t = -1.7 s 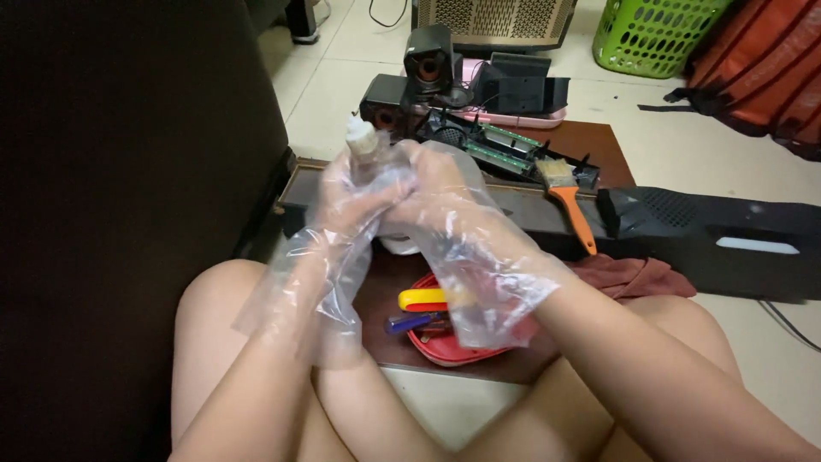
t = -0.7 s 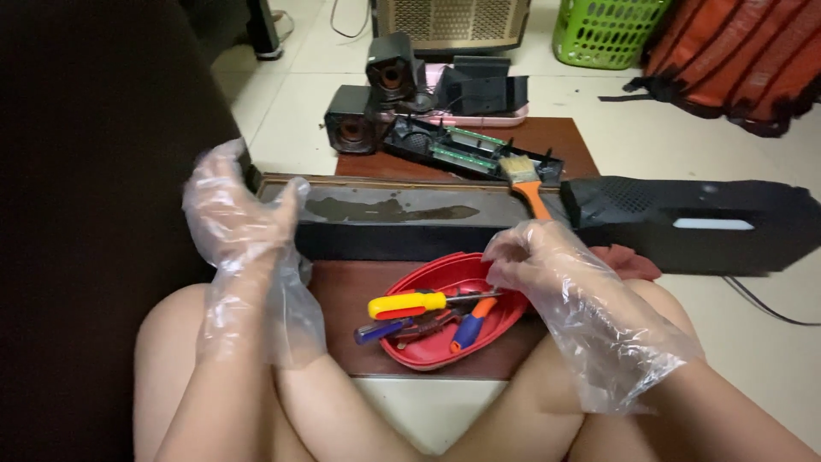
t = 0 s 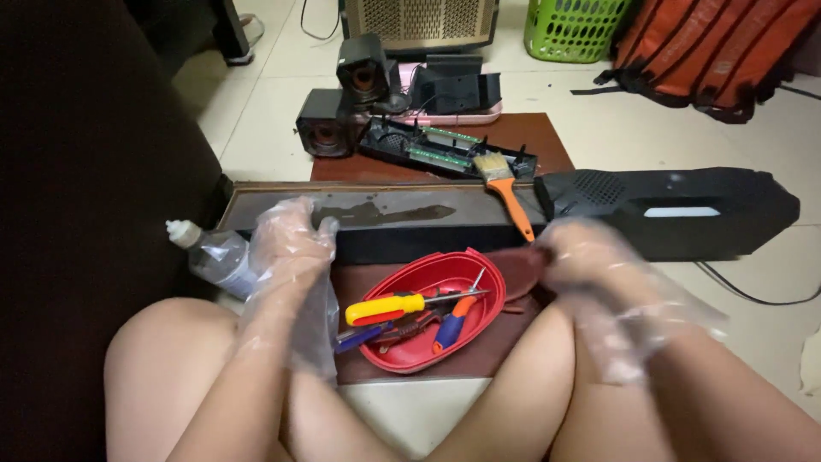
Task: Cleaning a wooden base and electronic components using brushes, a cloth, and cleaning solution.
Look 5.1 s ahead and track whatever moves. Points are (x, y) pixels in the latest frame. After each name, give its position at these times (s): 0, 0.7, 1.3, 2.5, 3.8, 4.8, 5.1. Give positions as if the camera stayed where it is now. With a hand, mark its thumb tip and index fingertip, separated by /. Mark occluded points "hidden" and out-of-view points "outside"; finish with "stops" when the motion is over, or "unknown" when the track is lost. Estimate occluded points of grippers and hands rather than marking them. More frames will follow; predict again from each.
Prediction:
reddish-brown cloth: (526, 269) (568, 171) (553, 163) (469, 211) (450, 213) (445, 220) (449, 220)
long black speaker with wooden base: (505, 218) (505, 218) (497, 217) (510, 206) (494, 197) stops
left hand: (327, 227)/(312, 218) (316, 219)/(303, 220) (336, 230)/(318, 219) (366, 279)/(327, 192) (368, 271)/(331, 198) (335, 214)/(322, 194) (313, 201)/(310, 208)
right hand: (552, 270)/(544, 258) (569, 165)/(559, 154) (531, 170)/(512, 159) (393, 222)/(400, 203) (370, 234)/(367, 227) (341, 239)/(341, 212) (331, 246)/(333, 231)

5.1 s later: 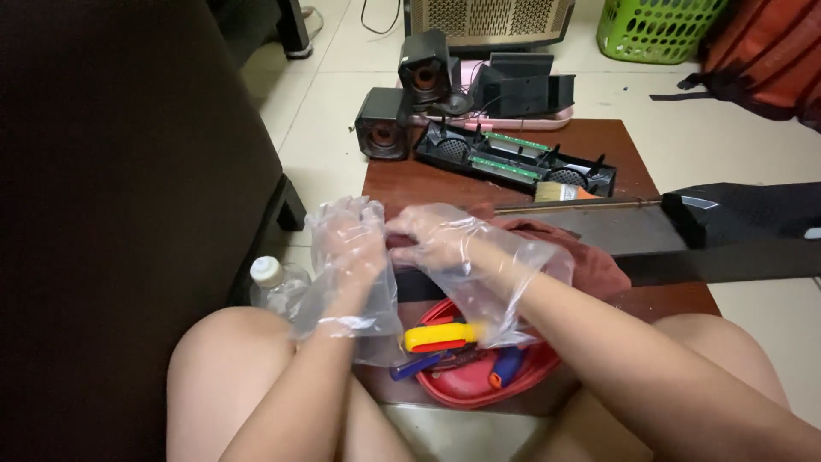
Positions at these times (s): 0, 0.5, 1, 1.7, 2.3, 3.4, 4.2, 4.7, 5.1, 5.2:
reddish-brown cloth: (545, 254) (543, 254) (560, 246) (530, 262) (590, 251) (625, 255) (680, 250) stops
left hand: (377, 208)/(372, 213) (383, 208)/(374, 207) (361, 216)/(355, 207) (385, 200)/(375, 214) (365, 202)/(361, 216) (366, 209)/(353, 221) (374, 212)/(363, 220) (382, 210)/(364, 213) (387, 212)/(363, 205) (386, 213)/(362, 204)
right hand: (392, 258)/(393, 239) (394, 226)/(401, 222) (448, 251)/(453, 239) (406, 237)/(413, 231) (595, 225)/(620, 222) (638, 248)/(642, 234) (530, 237)/(539, 216) (507, 246)/(517, 242) stops

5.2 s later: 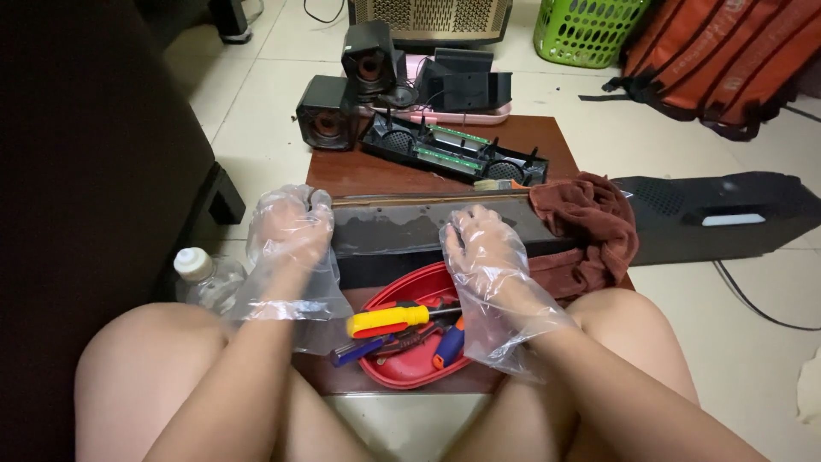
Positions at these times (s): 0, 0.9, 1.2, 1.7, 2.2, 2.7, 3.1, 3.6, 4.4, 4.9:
reddish-brown cloth: (589, 228) (589, 228) (589, 228) (589, 228) (589, 228) (589, 228) (623, 227) (617, 230) (608, 233) (617, 238)
left hand: (327, 203)/(303, 195) (390, 233)/(379, 192) (388, 232)/(378, 191) (389, 232)/(378, 193) (391, 226)/(376, 186) (527, 194)/(493, 163) (612, 207)/(576, 182) (604, 211)/(573, 179) (562, 203)/(557, 196) (573, 224)/(567, 210)
right hand: (447, 229)/(456, 229) (445, 230)/(455, 225) (446, 231)/(454, 225) (446, 230)/(455, 225) (475, 223)/(484, 222) (592, 228)/(596, 209) (635, 234)/(638, 218) (630, 240)/(638, 222) (610, 246)/(619, 228) (623, 243)/(631, 246)

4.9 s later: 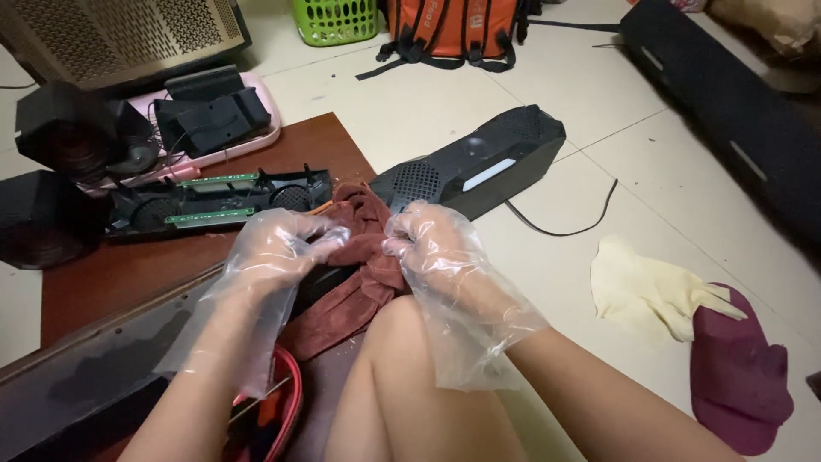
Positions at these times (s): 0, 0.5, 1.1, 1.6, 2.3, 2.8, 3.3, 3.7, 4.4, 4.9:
reddish-brown cloth: (359, 259) (348, 256) (359, 258) (326, 278) (342, 272) (362, 260) (331, 272) (354, 257) (249, 279) (209, 323)
left hand: (334, 248)/(330, 231) (310, 225)/(306, 221) (354, 264)/(349, 243) (265, 277)/(258, 270) (316, 237)/(330, 232) (336, 224)/(350, 212) (330, 255)/(328, 250) (337, 242)/(333, 222) (194, 289)/(216, 275) outside
right hand: (388, 247)/(398, 245) (409, 233)/(416, 227) (404, 236)/(409, 229) (413, 239)/(418, 236) (402, 245)/(406, 228) (365, 266)/(372, 217) (347, 266)/(348, 242) (368, 237)/(373, 227) (223, 283)/(228, 269) (73, 301)/(78, 288)

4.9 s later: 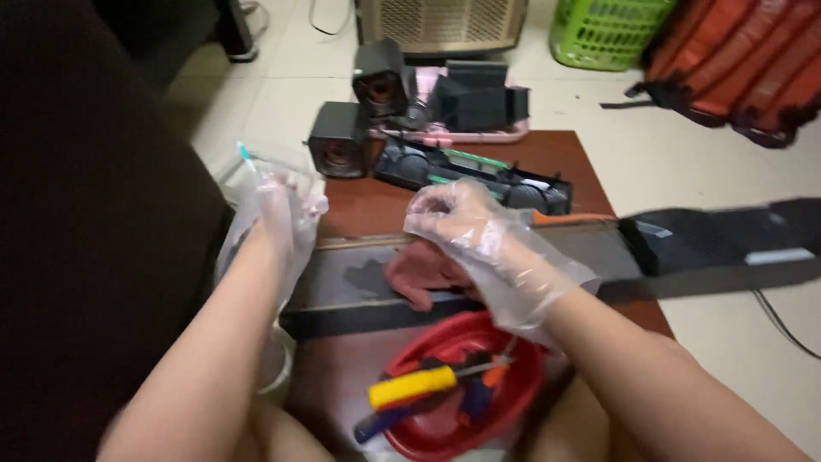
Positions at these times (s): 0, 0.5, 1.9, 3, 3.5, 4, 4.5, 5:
clear plastic container: (267, 177) (244, 189) (317, 138) (773, 240) outside outside (787, 377) (781, 369)
white and teal toothbrush: (251, 167) (230, 172) (317, 130) (749, 229) outside outside (751, 351) (766, 395)
left hand: (278, 177)/(299, 181) (286, 190)/(295, 198) (308, 172)/(319, 180) (642, 262)/(580, 301) (778, 371)/(769, 376) (777, 453)/(767, 433) (695, 401)/(674, 383) (699, 313)/(681, 295)
right hand: (411, 229)/(413, 220) (384, 234)/(384, 243) (442, 223)/(433, 223) outside/(790, 262) outside outside outside (795, 374)/(786, 367)

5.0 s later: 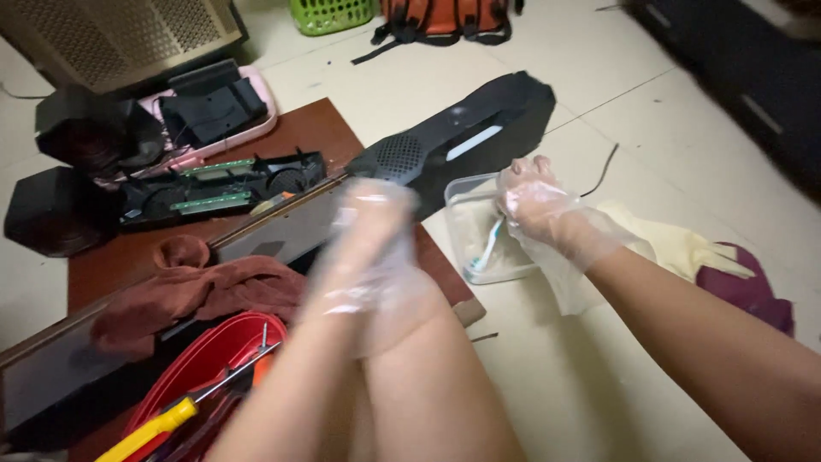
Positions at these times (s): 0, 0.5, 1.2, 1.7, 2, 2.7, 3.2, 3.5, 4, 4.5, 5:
reddish-brown cloth: (192, 295) (224, 291) (125, 319) (112, 372) (120, 394) stops
white and teal toothbrush: (491, 240) (488, 192) (259, 251) (278, 238) (254, 239) (241, 248) (227, 242) (208, 247) (107, 294) (229, 235) (78, 313)
left hand: (406, 204)/(398, 196) (174, 320)/(158, 302) (1, 354)/outside outside/(10, 412) outside (134, 348)/(106, 321) (139, 351)/(108, 324) (142, 346)/(77, 312) (160, 336)/(56, 314) (164, 343)/(55, 322) (173, 335)/(59, 315)
right hand: (514, 211)/(511, 209) (517, 192)/(523, 198) (298, 254)/(314, 248) (291, 265)/(314, 253) (266, 241)/(287, 242) (257, 240)/(270, 237) (229, 250)/(253, 246) (218, 246)/(239, 240) (119, 289)/(152, 278) (232, 235)/(255, 229) (85, 315)/(120, 301)

